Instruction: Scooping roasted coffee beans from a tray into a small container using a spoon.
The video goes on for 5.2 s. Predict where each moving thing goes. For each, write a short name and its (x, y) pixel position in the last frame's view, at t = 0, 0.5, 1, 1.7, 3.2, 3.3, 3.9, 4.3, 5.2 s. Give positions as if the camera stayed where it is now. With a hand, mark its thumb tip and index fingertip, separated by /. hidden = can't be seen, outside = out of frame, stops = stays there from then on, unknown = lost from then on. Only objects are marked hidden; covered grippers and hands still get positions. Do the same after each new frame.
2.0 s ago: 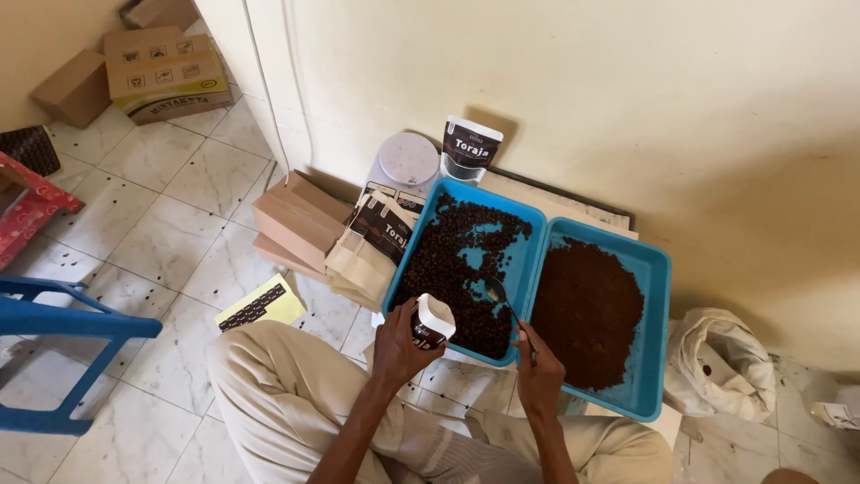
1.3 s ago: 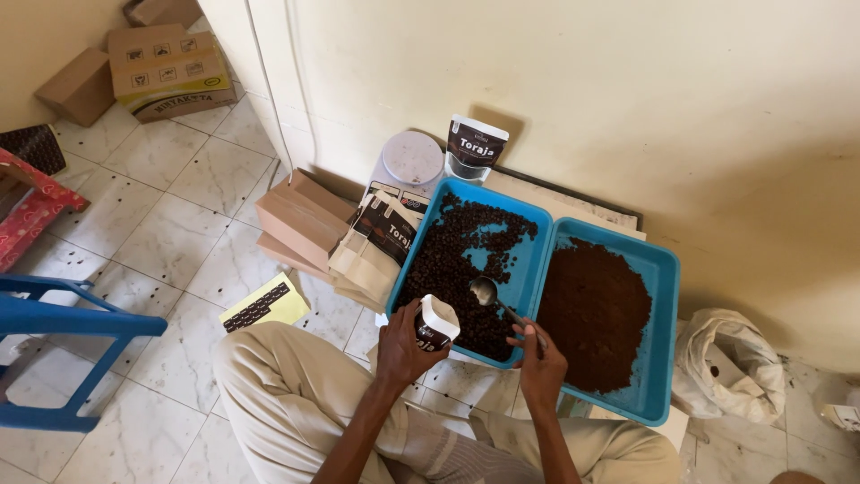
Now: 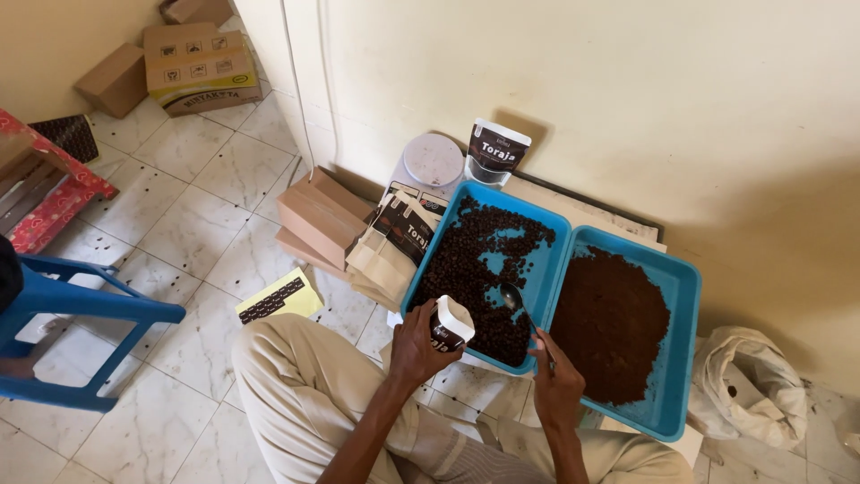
right hand: (535, 346)/(541, 329) (530, 341)/(532, 326) (545, 334)/(540, 323) (564, 351)/(563, 337) (553, 336)/(547, 326) (558, 337)/(551, 327) (533, 369)/(538, 349) (523, 337)/(529, 320) (548, 336)/(544, 326)

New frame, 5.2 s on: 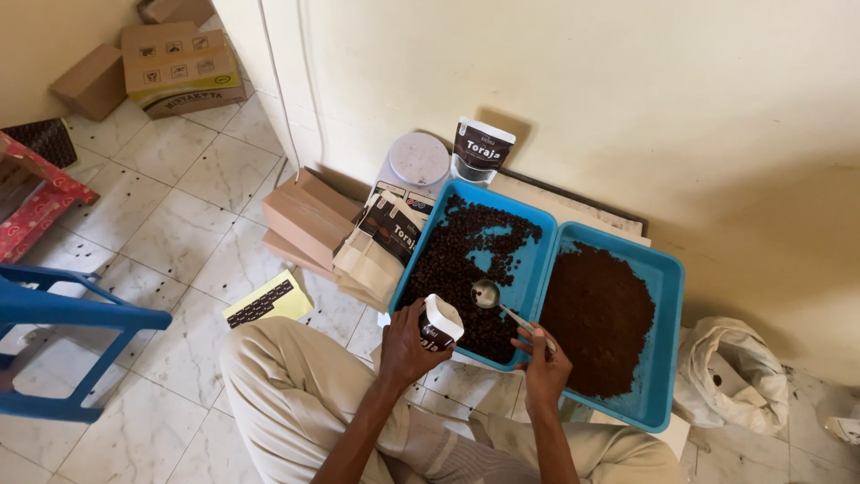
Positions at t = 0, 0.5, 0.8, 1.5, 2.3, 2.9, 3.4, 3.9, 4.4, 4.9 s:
small open Toraja coffee pouch: (438, 324) (440, 320) (439, 321) (439, 321) (441, 321) (439, 323) (440, 391) (365, 277) (314, 275) (316, 289)
metal spoon: (511, 315) (509, 323) (509, 327) (506, 321) (527, 318) (499, 331) (552, 347) (538, 325) (512, 325) (503, 333)
left hand: (450, 349)/(423, 300) (450, 345)/(423, 298) (449, 345)/(422, 297) (449, 347)/(423, 299) (451, 345)/(425, 297) (451, 345)/(423, 299) (478, 402)/(433, 362) (401, 294)/(356, 245) (353, 278)/(299, 249) (358, 288)/(299, 255)
right hand: (537, 332)/(532, 322) (533, 361)/(532, 346) (520, 367)/(524, 347) (519, 344)/(522, 330) (556, 337)/(549, 326) (514, 383)/(515, 363) (574, 383)/(572, 370) (542, 354)/(545, 335) (515, 346)/(518, 332) (515, 336)/(515, 330)

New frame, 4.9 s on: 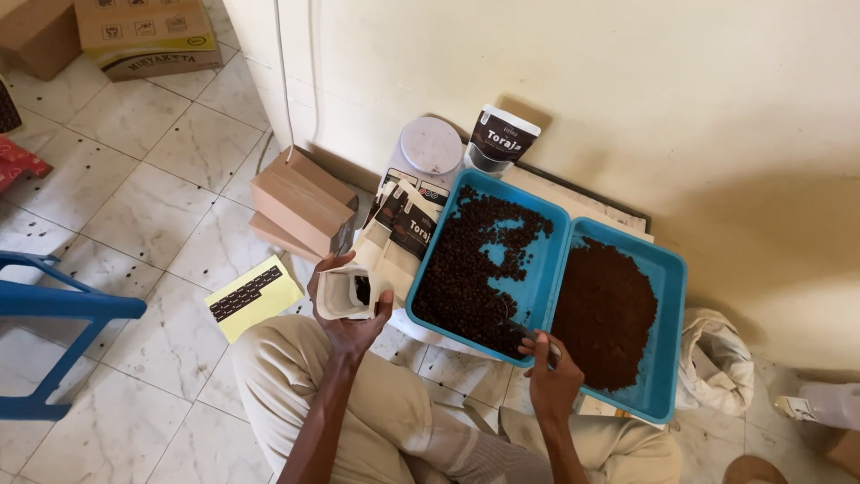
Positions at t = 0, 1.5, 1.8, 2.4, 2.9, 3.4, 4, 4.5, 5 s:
small open Toraja coffee pouch: (347, 293) (460, 321) stops
metal spoon: (525, 335) (525, 329) (531, 327) (538, 327) (548, 329) (511, 337) (529, 309) (519, 308) (527, 307)
left hand: (391, 292)/(328, 256) (471, 343)/(448, 298) (467, 344)/(447, 299) (467, 343)/(444, 296) stops
right hand: (539, 338)/(536, 331) (536, 362)/(536, 345) (541, 363)/(542, 346) (552, 360)/(554, 342) (576, 357)/(569, 343) (531, 382)/(533, 360) (542, 339)/(545, 321) (535, 334)/(534, 317) (555, 328)/(548, 316)

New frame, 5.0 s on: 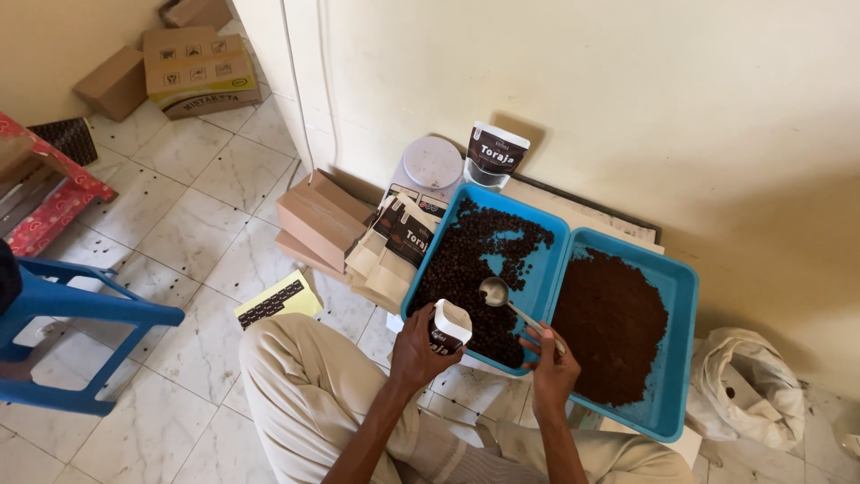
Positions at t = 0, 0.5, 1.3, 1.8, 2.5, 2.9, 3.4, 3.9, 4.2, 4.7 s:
right hand: (546, 334)/(541, 323) (553, 355)/(555, 340) (527, 329)/(531, 314) (517, 330)/(520, 316) (538, 333)/(535, 321) (531, 331)/(530, 318) (539, 333)/(537, 320) (549, 361)/(548, 344) (531, 370)/(535, 351) (521, 355)/(526, 338)

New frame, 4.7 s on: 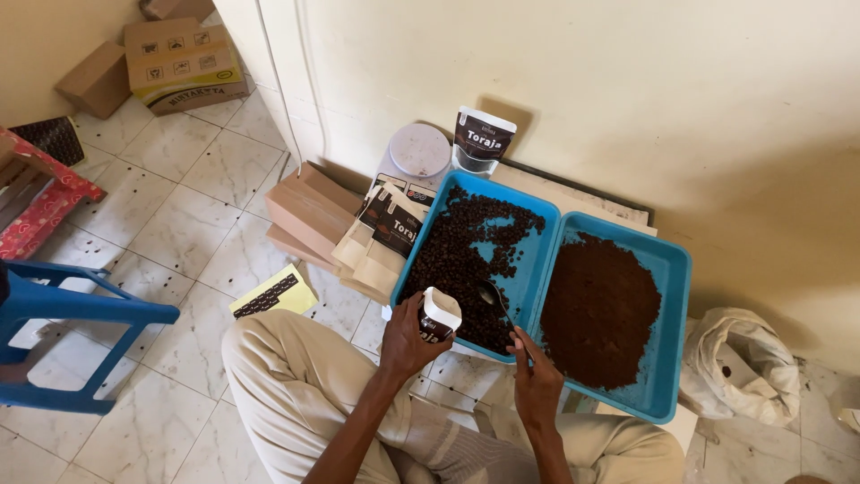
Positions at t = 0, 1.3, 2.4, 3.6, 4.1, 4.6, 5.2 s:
right hand: (514, 346)/(519, 329) (530, 347)/(532, 330) (523, 358)/(529, 338) (540, 343)/(535, 331) (532, 356)/(534, 338) (515, 355)/(519, 336) (510, 352)/(513, 334)

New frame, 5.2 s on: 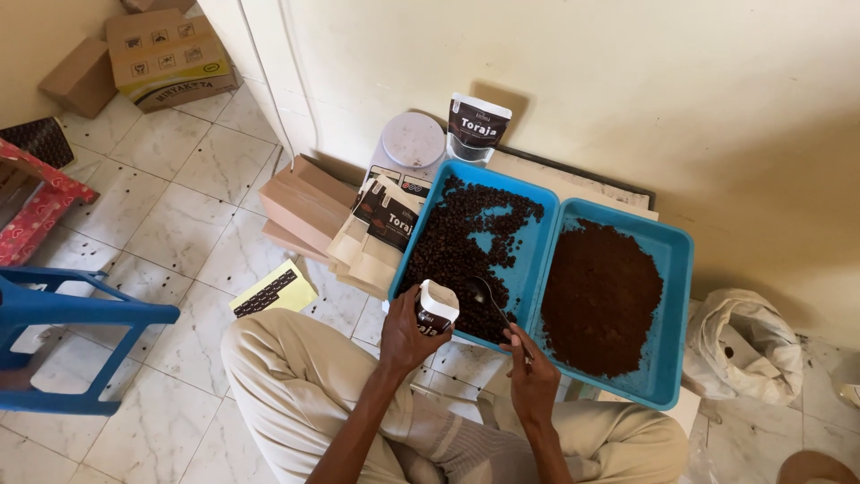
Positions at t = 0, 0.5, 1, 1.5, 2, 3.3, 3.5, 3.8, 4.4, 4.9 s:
metal spoon: (500, 313) (509, 314) (521, 315) (511, 315) (508, 321) (532, 316) (486, 316) (503, 315) (509, 309) (502, 310)
right hand: (509, 344)/(513, 326) (533, 339)/(532, 325) (550, 342)/(547, 329) (519, 356)/(524, 338) (514, 354)/(521, 335) (547, 348)/(551, 332) (505, 360)/(509, 341) (513, 358)/(518, 340) (512, 341)/(520, 321) (511, 337)/(515, 321)

